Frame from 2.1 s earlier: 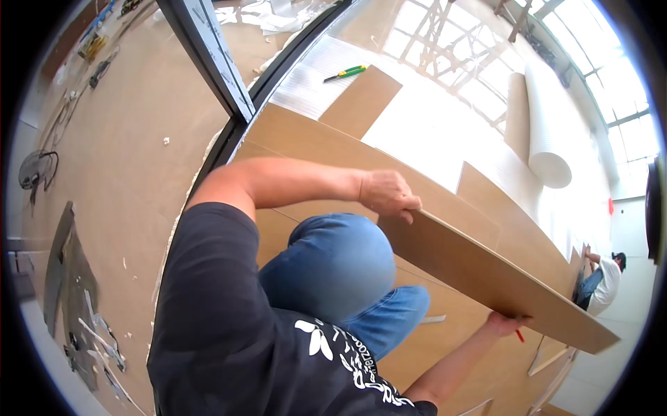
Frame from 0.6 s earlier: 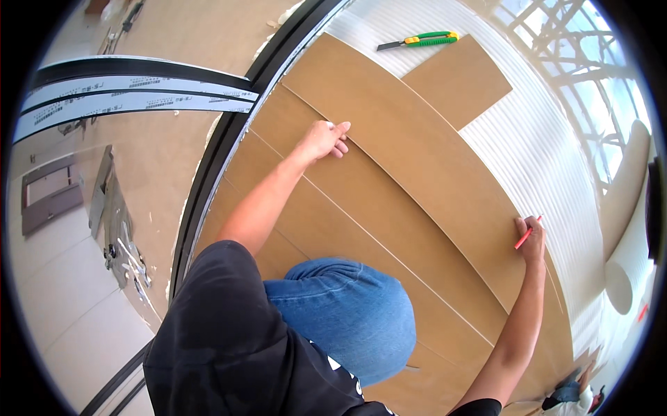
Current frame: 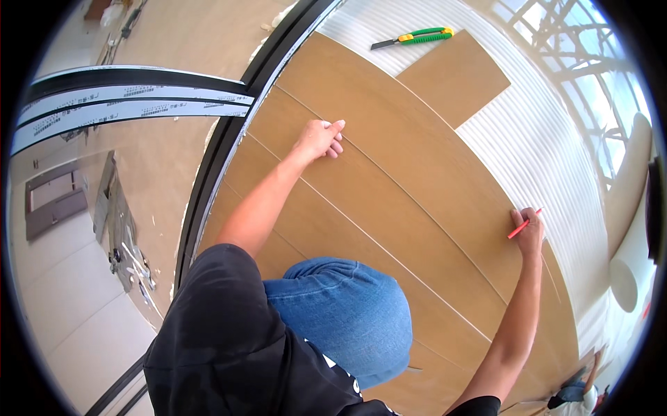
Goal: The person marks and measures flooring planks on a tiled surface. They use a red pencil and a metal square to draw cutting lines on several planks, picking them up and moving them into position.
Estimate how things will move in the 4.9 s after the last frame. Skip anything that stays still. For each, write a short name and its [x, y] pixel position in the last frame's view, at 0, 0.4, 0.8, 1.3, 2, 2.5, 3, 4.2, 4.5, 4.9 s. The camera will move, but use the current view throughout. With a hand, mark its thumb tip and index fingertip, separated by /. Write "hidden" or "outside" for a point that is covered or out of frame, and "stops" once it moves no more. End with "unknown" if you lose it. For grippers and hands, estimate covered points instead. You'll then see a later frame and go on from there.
wood-look flooring plank with chipped corner: [422, 166] [421, 167] [435, 166] [471, 204] [497, 232] [486, 220] [459, 192] [505, 241] stops
red pencil: [523, 225] [520, 223] [520, 222] [504, 214] [514, 284] [510, 272] [520, 286] [548, 262] stops
left hand: [343, 122]/[338, 139] [343, 120]/[339, 138] [416, 179]/[412, 164] [424, 189]/[438, 158] [424, 177]/[436, 153] [407, 168]/[422, 147] [427, 183]/[439, 158] [420, 173]/[436, 149] unknown
right hand: [515, 210]/[520, 219] [514, 209]/[518, 220] [513, 207]/[517, 215] [511, 206]/[514, 212] [522, 274]/[532, 281] [518, 263]/[526, 267] [529, 280]/[530, 282] [541, 248]/[541, 244] stops

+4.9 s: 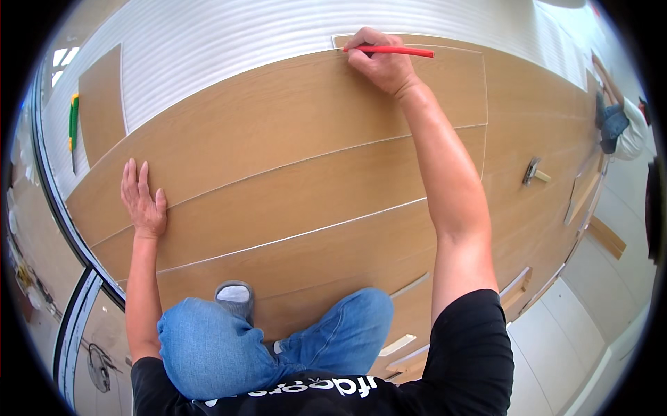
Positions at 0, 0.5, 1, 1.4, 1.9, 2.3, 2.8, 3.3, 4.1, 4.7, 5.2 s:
wood-look flooring plank with chipped corner: [279, 114] [279, 114] [279, 114] [279, 114] [279, 114] [279, 114] [279, 114] [279, 114] [279, 114] [279, 114] [323, 101]
red pencil: [389, 50] [397, 47] [406, 318] [370, 304] [377, 301] [383, 300] [439, 236] [424, 222] stops
metal square: [411, 286] [411, 286] [411, 286] [411, 286] [402, 256] [399, 252] [384, 268] stops
left hand: [160, 188]/[145, 162] [160, 186]/[145, 160] [169, 179]/[156, 155] [144, 197]/[134, 173] [227, 314]/[230, 294] [303, 322]/[303, 300] [411, 148]/[412, 134] [456, 61]/[459, 44] [458, 47]/[454, 38] [451, 46]/[447, 38] [335, 68]/[306, 41]
right hand: [352, 51]/[349, 49] [358, 53]/[355, 53] [411, 310]/[412, 305] [369, 296]/[383, 295] [379, 280]/[387, 281] [391, 293]/[396, 294] [445, 226]/[457, 220] [426, 209]/[437, 208] stops

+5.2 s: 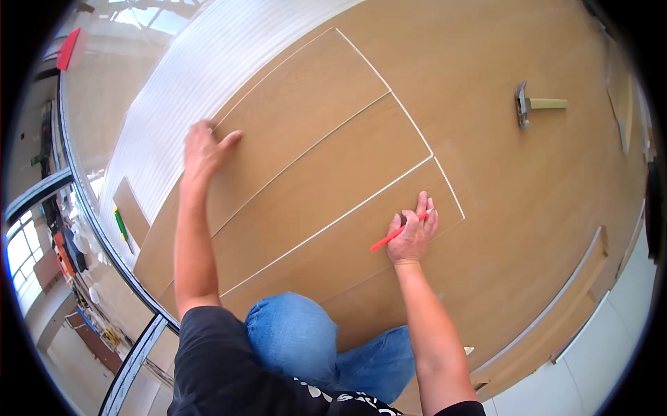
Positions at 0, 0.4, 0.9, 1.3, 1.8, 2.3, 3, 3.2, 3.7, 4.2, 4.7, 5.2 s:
wood-look flooring plank with chipped corner: [235, 166] [228, 173] [264, 164] [316, 198] outside [346, 403] [348, 375] [387, 350] [388, 405] [372, 399] [364, 397] [365, 395]
red pencil: [398, 232] [402, 230] [402, 219] [428, 351] outside outside outside outside outside outside outside outside
left hand: [237, 134]/[211, 127] [205, 168]/[188, 165] [215, 161]/[212, 171] [204, 278]/[205, 268] outside outside outside outside outside/[242, 407] [259, 407]/[239, 386] [262, 395]/[243, 376] [264, 397]/[246, 379]
right hand: [398, 216]/[406, 211] [402, 212]/[409, 209] [402, 206]/[413, 200] [427, 336]/[446, 331] unknown

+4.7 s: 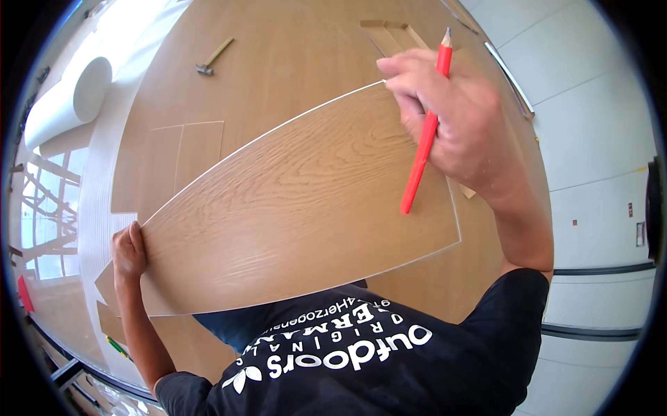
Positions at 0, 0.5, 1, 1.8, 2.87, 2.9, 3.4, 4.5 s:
wood-look flooring plank with chipped corner: [255, 218] [257, 219] [250, 222] [321, 210] [433, 81] [439, 91] [447, 119] [441, 108]
red pencil: [428, 127] [448, 112] [511, 126] [479, 218] [465, 142] [471, 154] [471, 193] [348, 185]
left hand: [134, 221]/[136, 240] [135, 221]/[137, 239] [135, 223]/[136, 242] [173, 185]/[150, 203] [142, 266]/[135, 248] [148, 281]/[142, 265] [164, 282]/[162, 272] [174, 277]/[168, 268]
right hand: [403, 85]/[404, 83] [391, 82]/[396, 95] [469, 95]/[449, 90] [460, 220]/[438, 198] [461, 128]/[462, 124] [461, 132]/[462, 128] [469, 182]/[468, 184] [342, 188]/[346, 182]

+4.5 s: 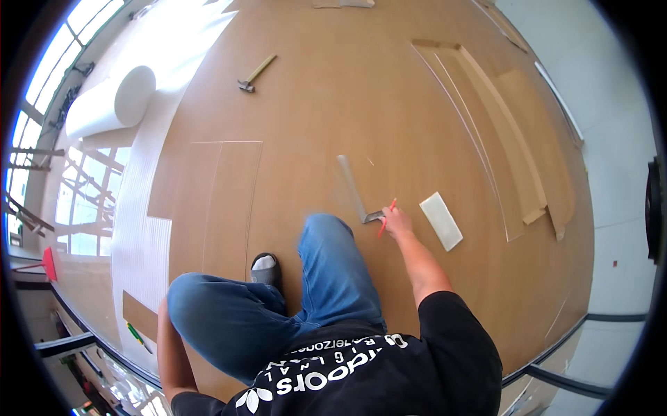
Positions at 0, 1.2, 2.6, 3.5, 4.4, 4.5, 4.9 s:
wood-look flooring plank: outside outside outside outside outside outside [350, 42]
red pencil: [388, 217] [361, 81] [347, 44] [344, 6] [326, 8] [333, 17] [369, 73]
metal square: [354, 194] [402, 173] stops
left hand: [198, 288]/[194, 277] [276, 112]/[264, 105] [284, 50]/[277, 45] [290, 50]/[282, 45] unknown
right hand: [381, 220]/[386, 214] [357, 76]/[367, 72] [346, 44]/[350, 38] [345, 5]/[351, 8] [325, 8]/[326, 10] [332, 17]/[333, 20] [367, 70]/[369, 71]

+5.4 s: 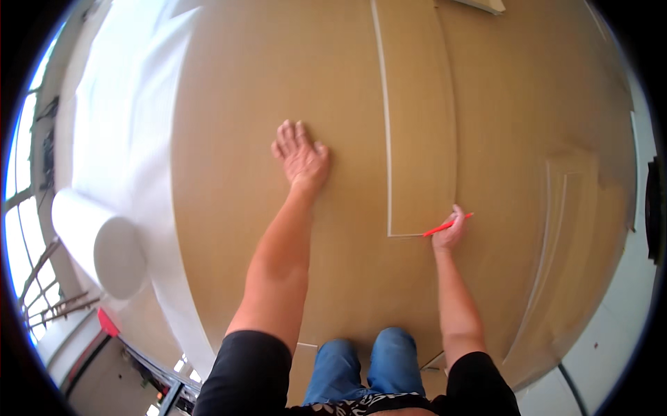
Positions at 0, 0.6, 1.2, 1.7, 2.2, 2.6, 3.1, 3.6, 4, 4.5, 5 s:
wood-look flooring plank: [417, 78] [396, 141] [423, 297] [419, 392] outside outside [369, 410] outside outside [251, 409] [250, 388]
red pencil: [446, 225] [413, 265] [426, 338] [431, 385] outside outside [429, 287] [555, 387] outside [244, 403] [223, 369]
left hand: [310, 142]/[289, 122] outside unknown
right hand: [446, 212]/[449, 203] [424, 260]/[427, 251] [430, 339]/[432, 329] [428, 389]/[427, 380] outside outside [446, 286]/[429, 265] outside/[521, 394] unknown

